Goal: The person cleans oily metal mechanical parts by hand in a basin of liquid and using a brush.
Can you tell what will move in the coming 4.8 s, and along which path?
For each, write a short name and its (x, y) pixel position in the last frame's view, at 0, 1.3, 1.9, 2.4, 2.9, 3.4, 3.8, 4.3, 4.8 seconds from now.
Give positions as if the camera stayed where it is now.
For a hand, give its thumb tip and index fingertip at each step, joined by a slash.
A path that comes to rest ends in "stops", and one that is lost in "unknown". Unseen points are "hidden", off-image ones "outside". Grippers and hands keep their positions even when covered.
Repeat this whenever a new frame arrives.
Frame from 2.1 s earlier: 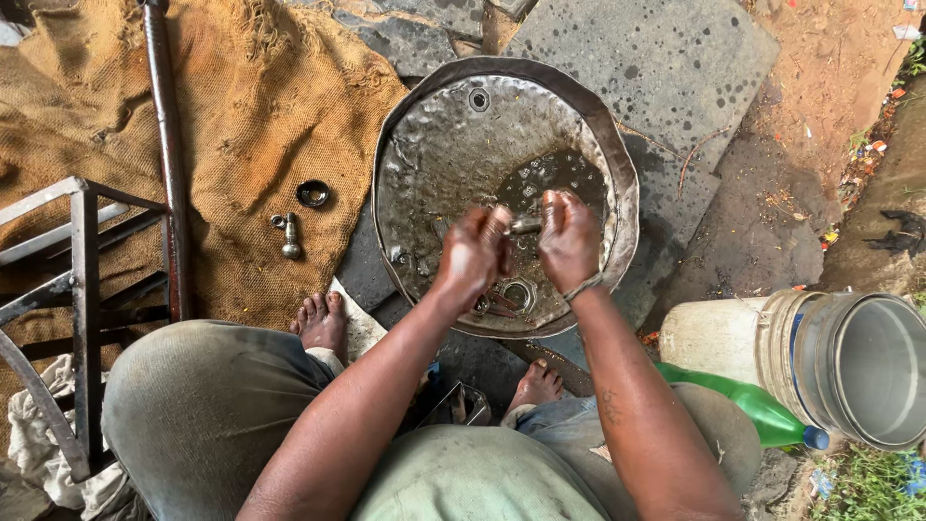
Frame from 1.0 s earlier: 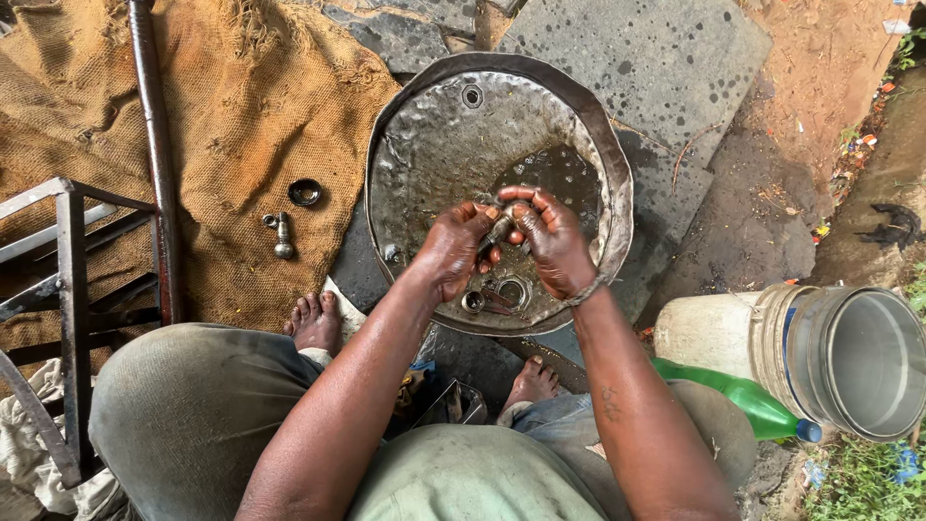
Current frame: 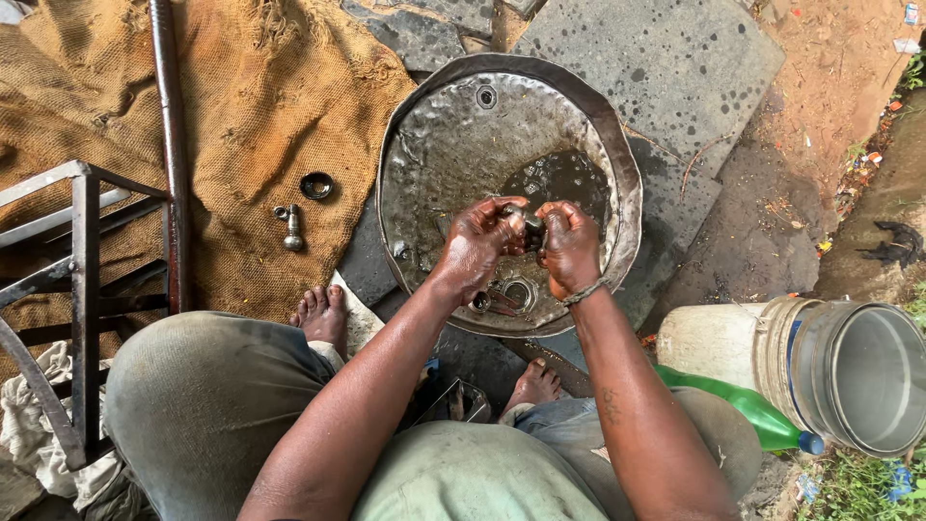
metal ball stud: (527, 223) (527, 228) (478, 213) (469, 220) (493, 211) (487, 218) (503, 222) (494, 226) (487, 258)
cream toothbrush: hidden hidden (574, 260) (552, 242) (537, 218) (541, 204) (547, 232) (559, 230) (546, 244)
left hand: (517, 214)/(523, 209) (531, 237)/(523, 224) (481, 208)/(478, 195) (477, 232)/(476, 209) (507, 219)/(508, 192) (499, 207)/(513, 184) (498, 205)/(521, 189) (493, 208)/(509, 195) (499, 262)/(499, 222)
right hand: (546, 207)/(539, 215) (530, 207)/(531, 207) (536, 289)/(540, 299) (559, 263)/(557, 252) (546, 225)/(538, 225) (557, 221)/(550, 215) (560, 236)/(550, 234) (572, 244)/(565, 236) (559, 253)/(544, 254)

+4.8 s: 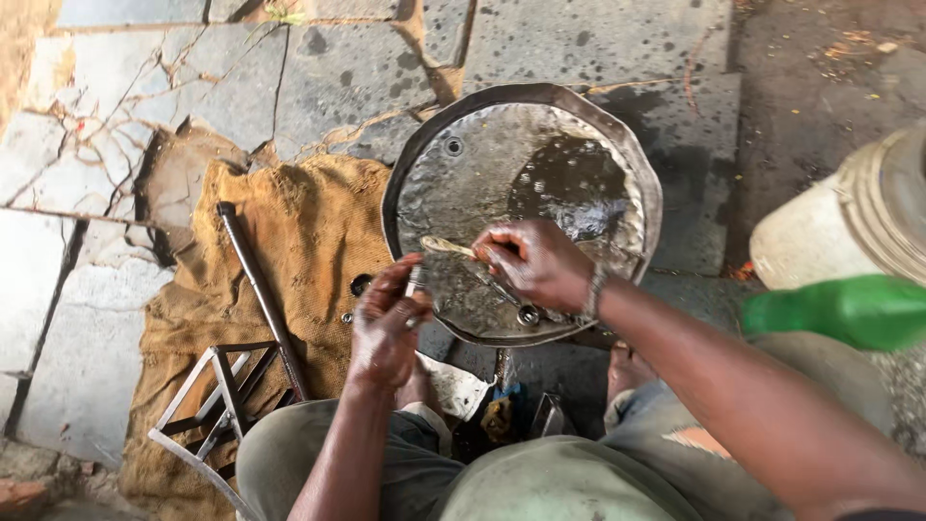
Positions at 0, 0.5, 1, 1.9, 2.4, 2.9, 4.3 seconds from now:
metal ball stud: (414, 291) (416, 274) (438, 276) (440, 253) (451, 258) (441, 255) (441, 262)
cream toothbrush: (467, 252) (521, 229) (503, 248) (496, 230) stops
left hand: (421, 290)/(414, 258) (419, 269)/(418, 233) (433, 264)/(445, 234) (440, 246)/(443, 220) (439, 250)/(456, 224) (423, 241)/(447, 221) (426, 254)/(439, 222)
right hand: (483, 253)/(475, 259) (529, 231)/(519, 235) (512, 244)/(502, 240) (510, 230)/(499, 226) (521, 227)/(511, 221) (514, 235)/(506, 230) (499, 224)/(488, 223)

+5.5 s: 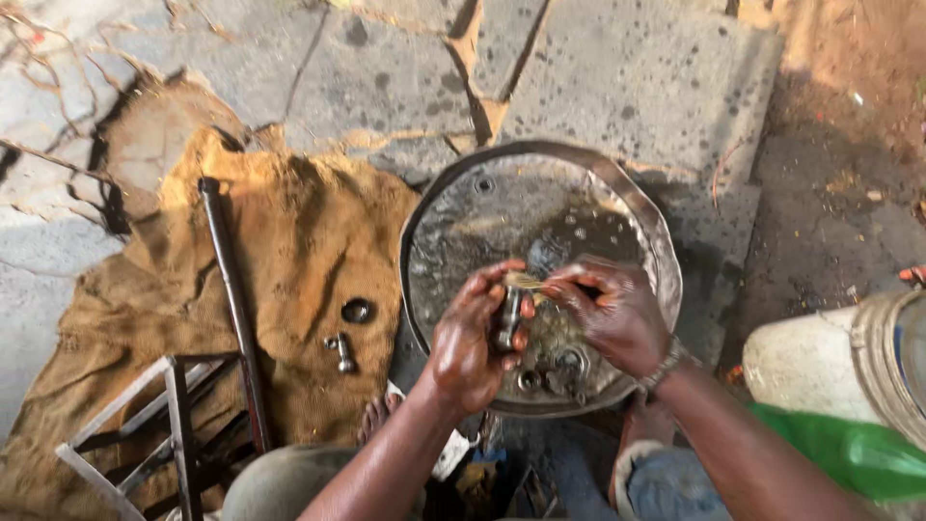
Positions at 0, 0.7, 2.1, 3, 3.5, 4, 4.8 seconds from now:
metal ball stud: (509, 316) (503, 303) (488, 308) (509, 317) stops
cream toothbrush: (548, 287) (557, 284) (618, 291) (568, 289) (563, 290) (546, 296) (561, 288)
left hand: (498, 299)/(515, 274) (515, 299)/(515, 262) (495, 330)/(495, 293) (504, 311)/(513, 278) (497, 303)/(512, 273) (521, 312)/(513, 275) (499, 299)/(511, 275)
right hand: (560, 287)/(556, 281) (563, 282)/(556, 280) (624, 297)/(624, 290) (568, 286)/(559, 277) (574, 293)/(566, 291) (564, 308)/(557, 286) (568, 289)/(555, 278)

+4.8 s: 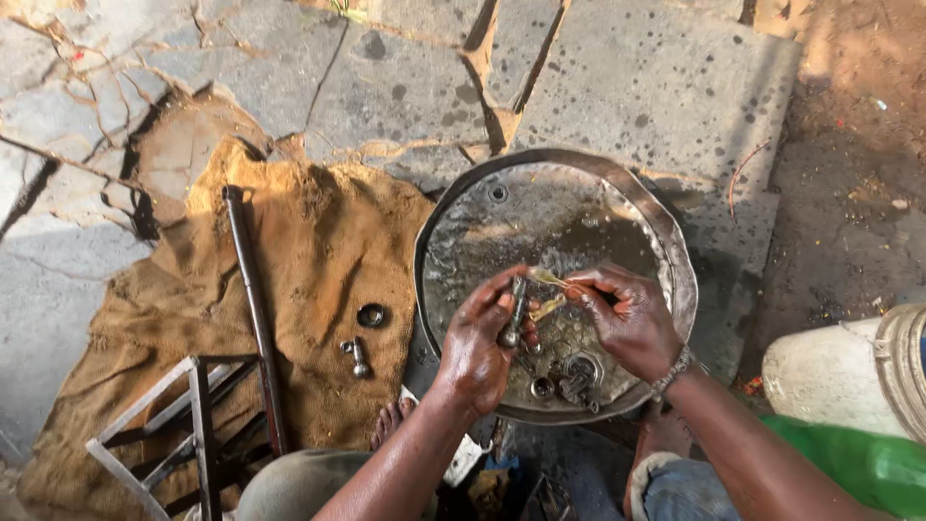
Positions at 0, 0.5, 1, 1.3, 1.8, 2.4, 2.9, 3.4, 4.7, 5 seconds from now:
metal ball stud: (514, 311) (508, 311) (508, 315) (496, 303) (487, 303) (514, 320) (523, 320) (513, 321) stops
cream toothbrush: (570, 287) (578, 285) (557, 302) (625, 310) (572, 299) (579, 296) (567, 292) (553, 293) (558, 295) (561, 293)
left hand: (508, 297)/(520, 274) (497, 293)/(517, 271) (494, 293)/(520, 276) (513, 308)/(508, 283) (486, 309)/(491, 291) (504, 314)/(522, 281) (509, 305)/(533, 281) (509, 305)/(522, 283) (500, 299)/(518, 276) (498, 298)/(518, 276)
right hand: (577, 288)/(564, 277) (587, 291)/(576, 290) (563, 301)/(553, 295) (628, 318)/(620, 314) (562, 290)/(561, 279) (580, 293)/(568, 287) (582, 297)/(572, 289) (585, 304)/(568, 296) stops

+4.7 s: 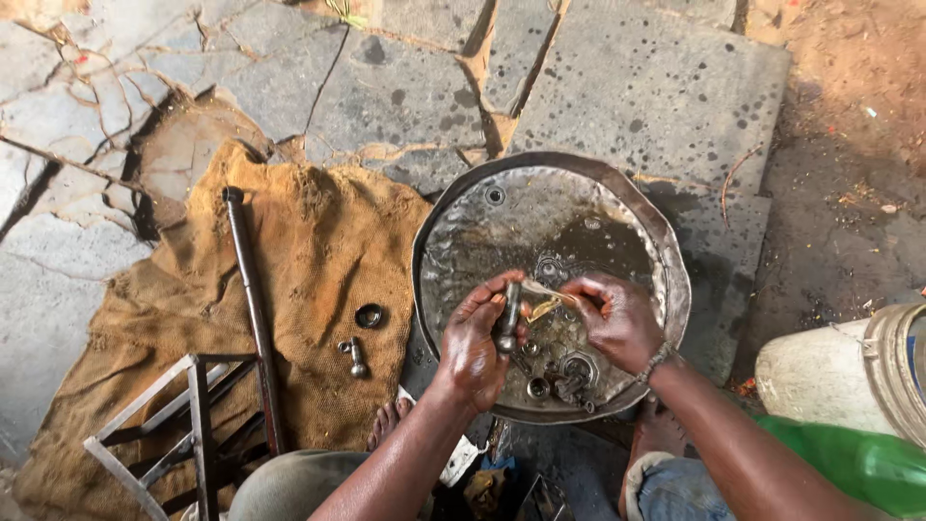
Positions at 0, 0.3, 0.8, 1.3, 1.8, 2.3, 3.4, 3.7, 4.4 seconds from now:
metal ball stud: (509, 316) (509, 316) (504, 316) (502, 317) (512, 299) (515, 317) (487, 317) (505, 311) (513, 315)
cream toothbrush: (558, 295) (561, 294) (551, 297) (577, 291) (541, 299) (574, 286) (568, 287) (538, 289) (555, 295)
left hand: (500, 298)/(518, 275) (498, 297)/(518, 275) (491, 297)/(512, 278) (501, 300)/(514, 277) (519, 309)/(515, 273) (512, 306)/(523, 280) (490, 311)/(487, 290) (510, 297)/(511, 274) (500, 293)/(522, 273)
right hand: (578, 302)/(566, 297) (584, 305)/(569, 300) (567, 300)/(555, 296) (580, 299)/(570, 297) (568, 303)/(555, 298) (578, 294)/(567, 283) (564, 274)/(558, 267) (556, 294)/(546, 287) (575, 298)/(565, 288)

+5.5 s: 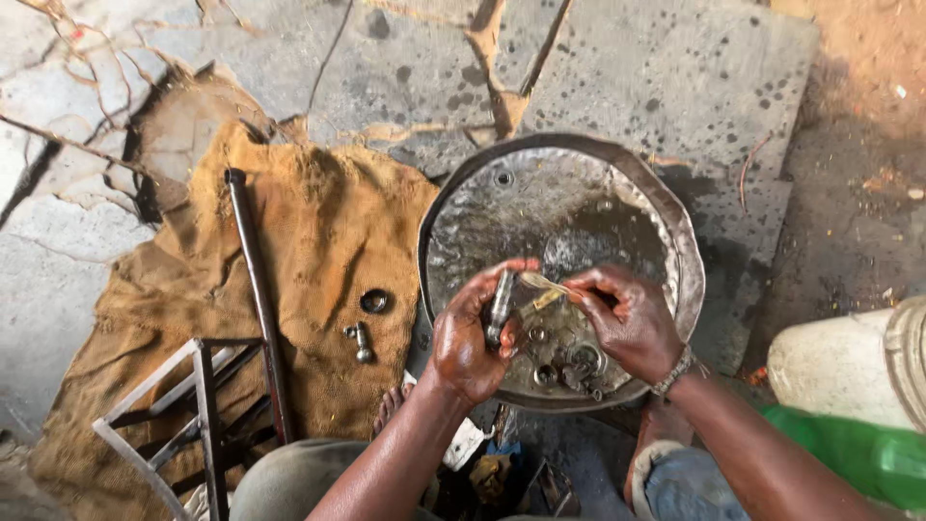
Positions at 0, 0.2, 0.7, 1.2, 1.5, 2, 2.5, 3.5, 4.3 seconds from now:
cream toothbrush: (563, 289) (566, 296) (558, 287) (568, 289) (551, 300) (558, 295) (556, 311) (566, 309) (570, 312)
left hand: (492, 281)/(523, 269) (488, 282)/(516, 265) (481, 270)/(518, 261) (488, 278)/(514, 274) (495, 284)/(520, 280) (492, 280)/(519, 277) (490, 282)/(516, 280) (475, 274)/(497, 265) (513, 301)/(500, 296)
right hand: (567, 297)/(559, 293) (579, 301)/(569, 296) (568, 296)/(556, 290) (577, 293)/(564, 288) (563, 301)/(554, 297) (572, 304)/(557, 298) (569, 310)/(561, 298) (573, 315)/(570, 309) (532, 306)/(522, 298)

